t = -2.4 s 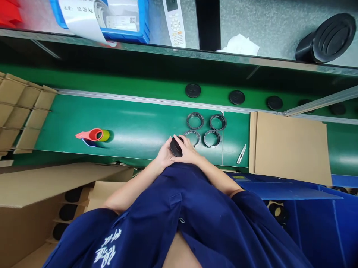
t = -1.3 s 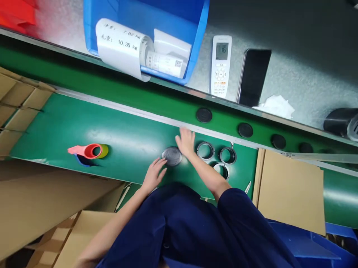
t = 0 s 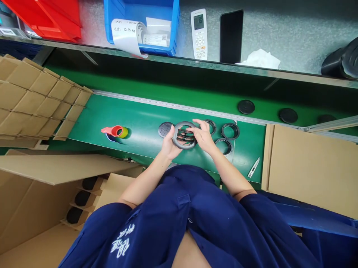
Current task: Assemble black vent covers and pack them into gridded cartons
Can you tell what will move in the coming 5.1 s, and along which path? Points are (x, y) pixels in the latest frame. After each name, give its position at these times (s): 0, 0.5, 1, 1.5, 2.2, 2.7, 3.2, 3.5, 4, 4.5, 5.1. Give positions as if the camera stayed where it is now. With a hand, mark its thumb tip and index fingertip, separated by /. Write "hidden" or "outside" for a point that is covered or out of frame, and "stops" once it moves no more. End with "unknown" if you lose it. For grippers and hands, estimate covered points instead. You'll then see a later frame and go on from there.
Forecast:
black round vent cover: (185, 135) (189, 136) (195, 134) (203, 126) (188, 121) (178, 117) stops
black round vent cover: (246, 106) (246, 106) (246, 106) (246, 106) (240, 99) (194, 118) (200, 134) (212, 140) (219, 147) (205, 144) (204, 137)
left hand: (173, 125)/(185, 127) (178, 126)/(193, 128) (185, 131)/(190, 133) (173, 134)/(177, 137) (196, 130)/(199, 125) (186, 110)/(197, 110) (190, 127)/(202, 126) (201, 131)/(213, 131) (212, 143)/(213, 142) (186, 145)/(188, 147) (206, 149)/(210, 146)
right hand: (194, 130)/(186, 130) (213, 130)/(198, 128) (190, 144)/(197, 123) (200, 119)/(207, 109) (242, 97)/(247, 102) (206, 121)/(205, 125) (213, 132)/(202, 130) (235, 139)/(218, 133) (210, 155)/(222, 138) (198, 151)/(206, 136) (221, 114)/(223, 110)

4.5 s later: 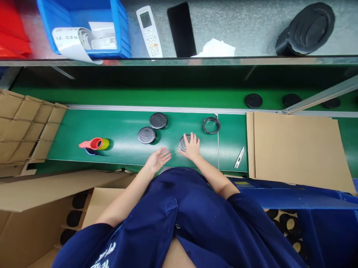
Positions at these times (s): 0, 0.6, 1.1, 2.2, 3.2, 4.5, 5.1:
black round vent cover: (186, 143) (182, 136) (169, 132) hidden (166, 134) (118, 178) outside
black round vent cover: (253, 100) (253, 100) (246, 94) (172, 135) (210, 122) (173, 152) (56, 244)
left hand: (163, 148)/(166, 149) (185, 148)/(190, 144) (175, 141)/(181, 136) (154, 126)/(170, 125) (165, 134)/(173, 135) (135, 179)/(113, 169) (62, 261)/(43, 267)
right hand: (179, 151)/(186, 135) (196, 111)/(198, 106) (250, 84)/(248, 88) (183, 126)/(173, 128) (202, 128)/(212, 115) (169, 156)/(168, 139) (64, 247)/(42, 245)

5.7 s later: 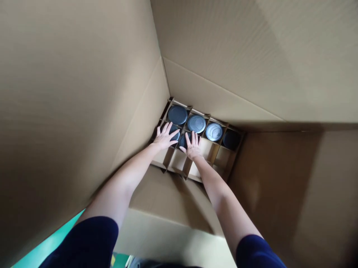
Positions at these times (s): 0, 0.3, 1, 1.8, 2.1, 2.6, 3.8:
black round vent cover: outside outside outside outside outside outside (220, 179)
black round vent cover: outside outside outside outside outside outside (268, 262)
left hand: (176, 143)/(179, 130) (176, 141)/(178, 130) (192, 162)/(197, 151) (191, 155)/(194, 146) (190, 158)/(193, 147) (262, 245)/(267, 220) (232, 216)/(241, 183)
right hand: (181, 147)/(187, 134) (182, 145)/(187, 134) (223, 208)/(218, 198) (203, 165)/(197, 154) (199, 174)/(194, 164) outside outside/(304, 261)

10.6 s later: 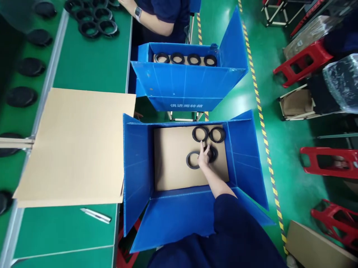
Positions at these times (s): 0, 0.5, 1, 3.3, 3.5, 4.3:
bunch of black plastic rings: (206, 146) hidden hidden hidden outside outside

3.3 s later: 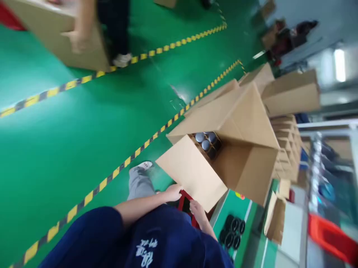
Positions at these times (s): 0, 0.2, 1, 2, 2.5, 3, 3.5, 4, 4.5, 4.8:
white weight label: (310, 205) (310, 205) (310, 205) (310, 205) (309, 209) (311, 210) (305, 206) (296, 201) (294, 203) (291, 200)
white QR code label strip: (317, 225) (317, 225) (317, 225) (317, 225) (317, 225) (317, 225) (317, 225) (316, 223) (327, 227) (303, 224)
left hand: (179, 197)/(182, 194) (188, 196)/(189, 193) (245, 223)/(238, 216) (298, 218)/(293, 215) (332, 214)/(323, 212) (333, 215)/(317, 212) (335, 216)/(325, 213) (330, 220)/(329, 220) (328, 221)/(328, 223) (330, 221)/(322, 216)

